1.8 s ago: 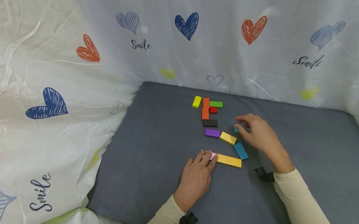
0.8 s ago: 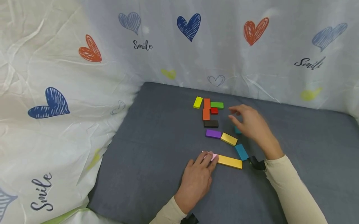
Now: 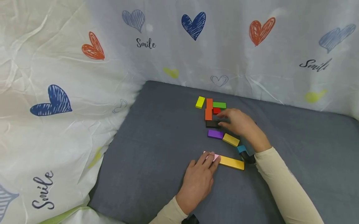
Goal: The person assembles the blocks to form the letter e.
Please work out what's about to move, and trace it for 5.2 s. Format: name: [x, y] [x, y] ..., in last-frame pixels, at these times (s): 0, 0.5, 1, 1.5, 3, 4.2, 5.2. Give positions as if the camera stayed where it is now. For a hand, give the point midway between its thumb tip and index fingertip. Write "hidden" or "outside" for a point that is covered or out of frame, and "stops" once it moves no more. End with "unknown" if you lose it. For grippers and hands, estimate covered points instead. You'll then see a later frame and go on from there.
black rectangular block: [213, 124] [213, 124] [213, 124] [213, 124] [213, 124] [208, 124] [199, 132]
right hand: [217, 122] [214, 125] [214, 125] [214, 125] [215, 125] [209, 125] [200, 133]

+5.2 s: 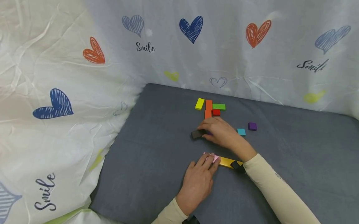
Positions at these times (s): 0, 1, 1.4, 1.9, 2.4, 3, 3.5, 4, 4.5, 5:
right hand: [200, 134] [200, 137] [201, 137] [201, 138] [201, 138] [201, 138] [205, 135] [214, 128] [220, 127] [230, 132]

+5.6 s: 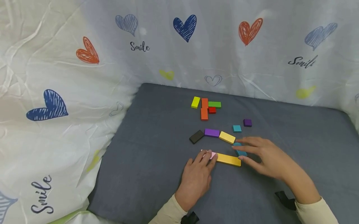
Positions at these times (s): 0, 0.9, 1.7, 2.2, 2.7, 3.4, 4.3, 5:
orange rectangular block: [204, 114] [204, 114] [204, 114] [204, 114] [205, 114] [206, 114] [197, 125] [191, 144]
left hand: [213, 165] [213, 164] [196, 128] [200, 114] [205, 114] [204, 115] [196, 125] [189, 144]
right hand: [236, 154] [237, 169] [237, 169] [239, 169] stops

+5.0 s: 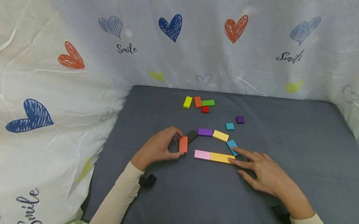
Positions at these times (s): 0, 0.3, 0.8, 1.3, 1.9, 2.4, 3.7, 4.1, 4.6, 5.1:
orange rectangular block: [183, 144] [183, 151] stops
left hand: [181, 145] [180, 152] [180, 154] [181, 153] [181, 153] [180, 154] [197, 131] [214, 130] [227, 124] [230, 126]

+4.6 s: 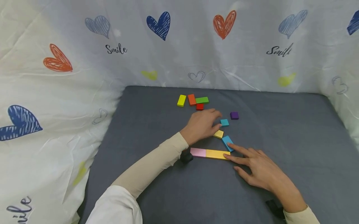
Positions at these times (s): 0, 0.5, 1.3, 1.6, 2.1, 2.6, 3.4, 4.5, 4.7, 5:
small light blue square block: [224, 123] [224, 123] [225, 122] [226, 121] [218, 122] [205, 131] [187, 148] stops
left hand: [220, 121] [224, 122] [224, 123] [224, 121] [215, 123] [203, 133] [184, 150] stops

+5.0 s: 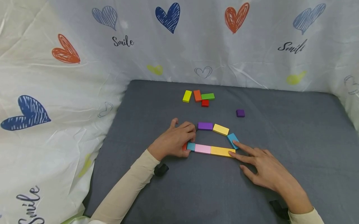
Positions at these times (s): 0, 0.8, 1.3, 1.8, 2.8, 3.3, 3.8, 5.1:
bright yellow rectangular block: [187, 96] [187, 96] [187, 96] [187, 96] [188, 96] [187, 98] [186, 96] [181, 156]
left hand: [188, 147] [191, 147] [194, 135] [189, 109] [188, 97] [188, 98] [187, 96] [182, 158]

